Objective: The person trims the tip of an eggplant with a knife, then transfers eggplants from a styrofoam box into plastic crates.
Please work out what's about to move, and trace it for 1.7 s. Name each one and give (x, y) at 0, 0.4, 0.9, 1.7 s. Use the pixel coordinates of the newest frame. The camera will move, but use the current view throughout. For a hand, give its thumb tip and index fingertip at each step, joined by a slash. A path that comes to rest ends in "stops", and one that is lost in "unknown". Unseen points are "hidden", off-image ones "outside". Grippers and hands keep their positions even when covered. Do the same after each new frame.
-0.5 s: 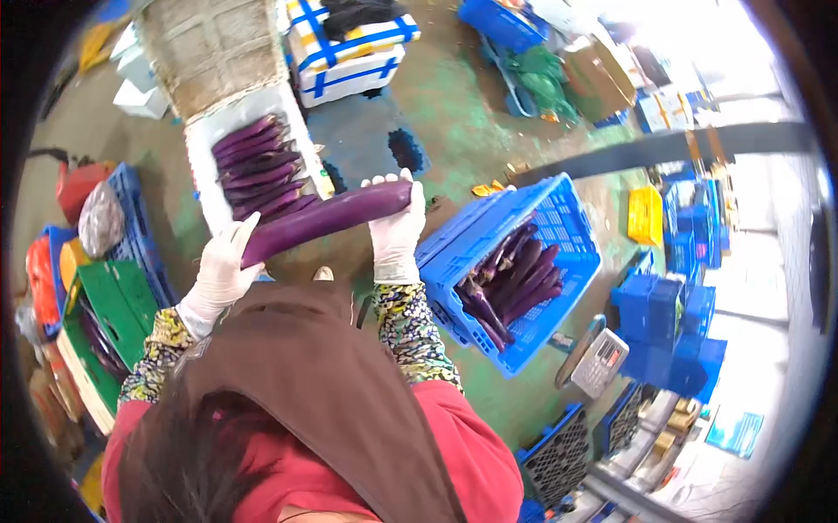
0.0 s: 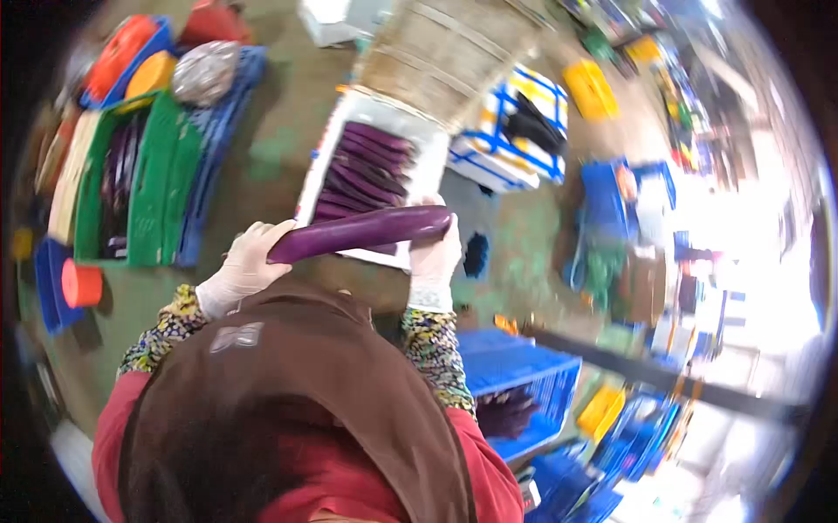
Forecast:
long purple eggplant: (360, 230) (139, 168) (100, 168) (116, 157)
left hand: (284, 267)/(290, 224) (126, 213)/(120, 202) (103, 192)/(98, 194) (113, 207)/(99, 207)
right hand: (453, 216)/(437, 200) (246, 174)/(246, 177) (235, 156)/(240, 160) (240, 208)/(243, 209)

